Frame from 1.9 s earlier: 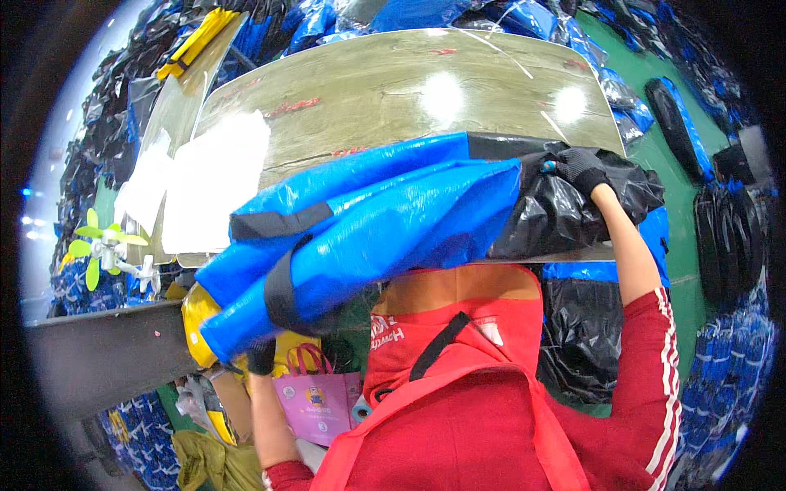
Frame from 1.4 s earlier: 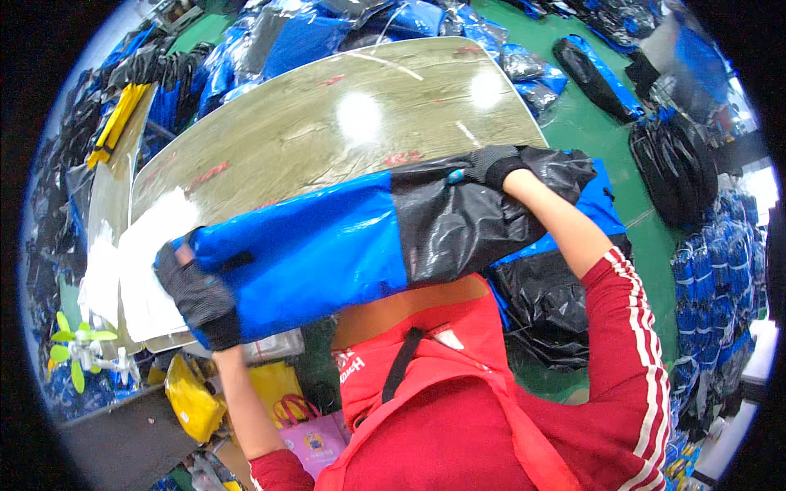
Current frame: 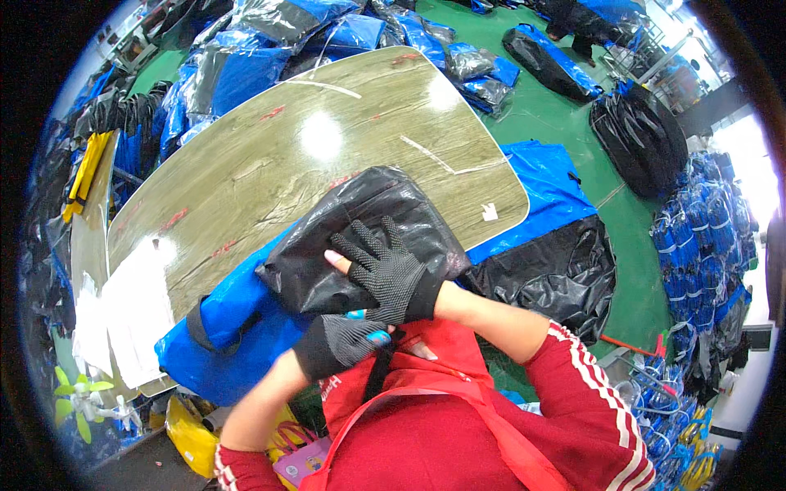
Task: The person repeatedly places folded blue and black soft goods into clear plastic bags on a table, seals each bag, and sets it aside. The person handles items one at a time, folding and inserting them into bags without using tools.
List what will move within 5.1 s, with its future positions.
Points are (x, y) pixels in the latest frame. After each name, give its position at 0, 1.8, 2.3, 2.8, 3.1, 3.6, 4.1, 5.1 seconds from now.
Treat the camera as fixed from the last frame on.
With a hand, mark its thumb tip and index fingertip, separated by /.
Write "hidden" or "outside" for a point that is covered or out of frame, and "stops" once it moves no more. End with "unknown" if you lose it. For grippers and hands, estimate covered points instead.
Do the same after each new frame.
blue and black tarp bag: (313, 282) (360, 242) (371, 239) (387, 240) (340, 239) (354, 234) (390, 211) (382, 258)
clear plastic bag: hidden hidden hidden hidden hidden (158, 306) (257, 283) (259, 283)
left hand: (392, 347)/(398, 329) (403, 206)/(397, 177) (364, 217)/(361, 179) (322, 250)/(329, 225) (307, 289)/(306, 277) (155, 300)/(154, 302) (281, 294)/(279, 282) (285, 245)/(292, 222)
right hand: (371, 318)/(337, 261) (336, 326)/(318, 303) (397, 279)/(387, 224) (463, 215)/(452, 193) (388, 219)/(385, 199) (393, 218)/(391, 207) (450, 190)/(434, 184) (422, 232)/(412, 213)

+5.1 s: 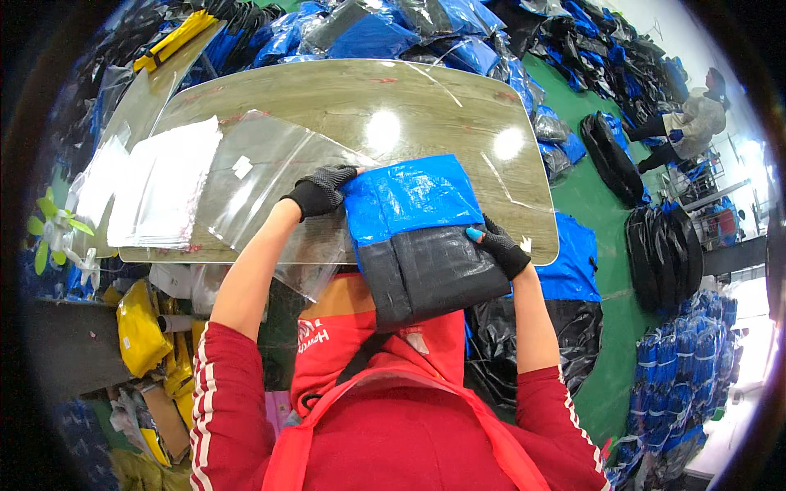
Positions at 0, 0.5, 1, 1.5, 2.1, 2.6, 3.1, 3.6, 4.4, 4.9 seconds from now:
blue and black tarp bag: (424, 239) (420, 240) (435, 244) (431, 243) (336, 299) (336, 293) (345, 300) (391, 310) (377, 306) (381, 309)
clear plastic bag: (301, 209) (293, 211) (298, 208) (299, 207) (303, 187) (323, 193) (361, 200) (395, 232) (381, 239) (388, 243)
left hand: (343, 188)/(359, 172) (317, 226)/(308, 212) (320, 224)/(309, 219) (310, 210)/(306, 204) (300, 248)/(296, 240) (270, 250)/(258, 230) (292, 234)/(292, 235) (348, 322)/(340, 306) (315, 306)/(313, 279) (318, 296)/(324, 287)
right hand: (471, 232)/(464, 216) (478, 231)/(474, 212) (488, 229)/(482, 212) (482, 230)/(478, 212) (381, 204)/(382, 215) (385, 230)/(385, 223) (418, 279)/(412, 273) (447, 302)/(445, 308) (434, 352)/(424, 338) (435, 305)/(425, 284)

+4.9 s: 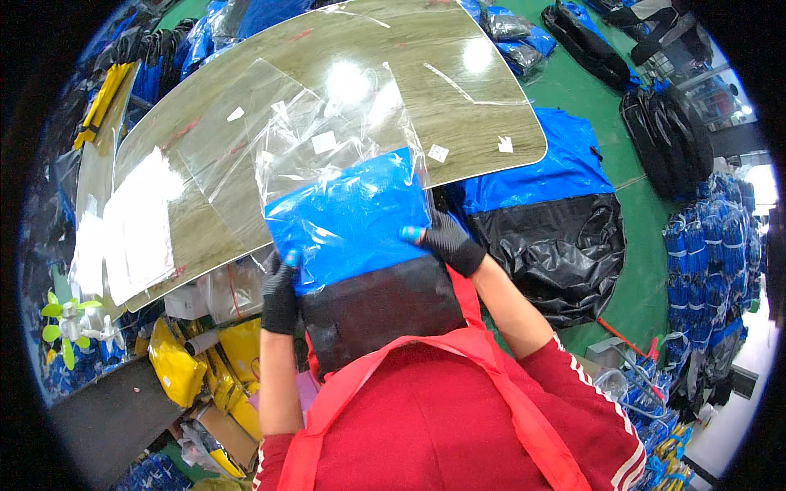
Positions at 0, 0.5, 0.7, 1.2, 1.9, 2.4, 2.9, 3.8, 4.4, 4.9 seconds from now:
blue and black tarp bag: (365, 260) (368, 259) (364, 259) (330, 125) (357, 65) (321, 113) (276, 58) (363, 231) (361, 221) (342, 217)
clear plastic bag: (350, 190) (359, 216) (356, 232) (305, 108) (349, 62) (319, 104) (278, 50) (356, 206) (355, 203) (338, 199)
left hand: (299, 269)/(305, 257) (298, 244)/(302, 235) (320, 290)/(321, 273) (335, 239)/(331, 234) (266, 123)/(209, 82) (192, 96)/(207, 81) (120, 106)/(133, 81) (261, 122)/(281, 122) (249, 124)/(267, 126) (228, 204)/(249, 191)
right hand: (417, 240)/(405, 220) (427, 248)/(422, 231) (424, 275)/(412, 232) (441, 187)/(418, 137) (501, 65)/(474, 42) (427, 41)/(420, 34) outside (329, 93)/(318, 87) (498, 2)/(502, 5) (464, 142)/(460, 142)

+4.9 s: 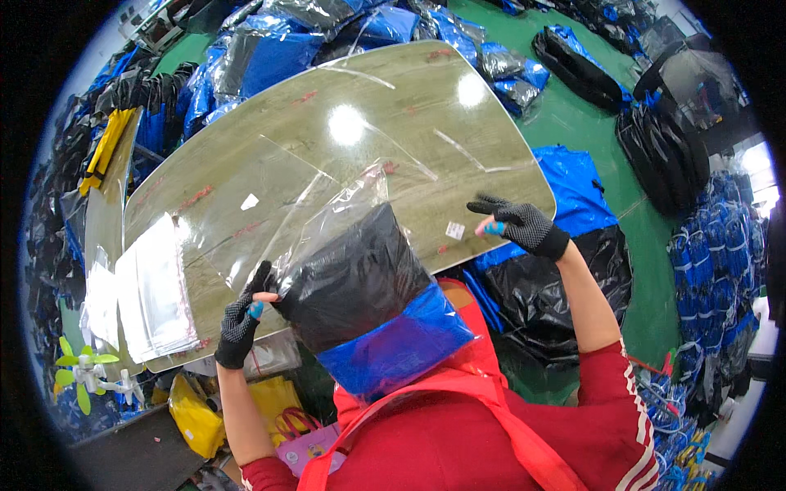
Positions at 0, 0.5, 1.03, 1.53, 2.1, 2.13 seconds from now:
clear plastic bag: (364, 287) (365, 291) (363, 298) (360, 296) (353, 299) (353, 298)
left hand: (255, 296)/(274, 280) (233, 254)/(243, 233) (230, 274)/(240, 249) (230, 268)/(240, 245) (224, 272)/(236, 250) (224, 271)/(236, 250)
right hand: (480, 220)/(474, 217) (371, 152)/(365, 165) (397, 176)/(398, 165) (367, 162)/(364, 160) (349, 168)/(346, 173) (345, 163)/(340, 172)

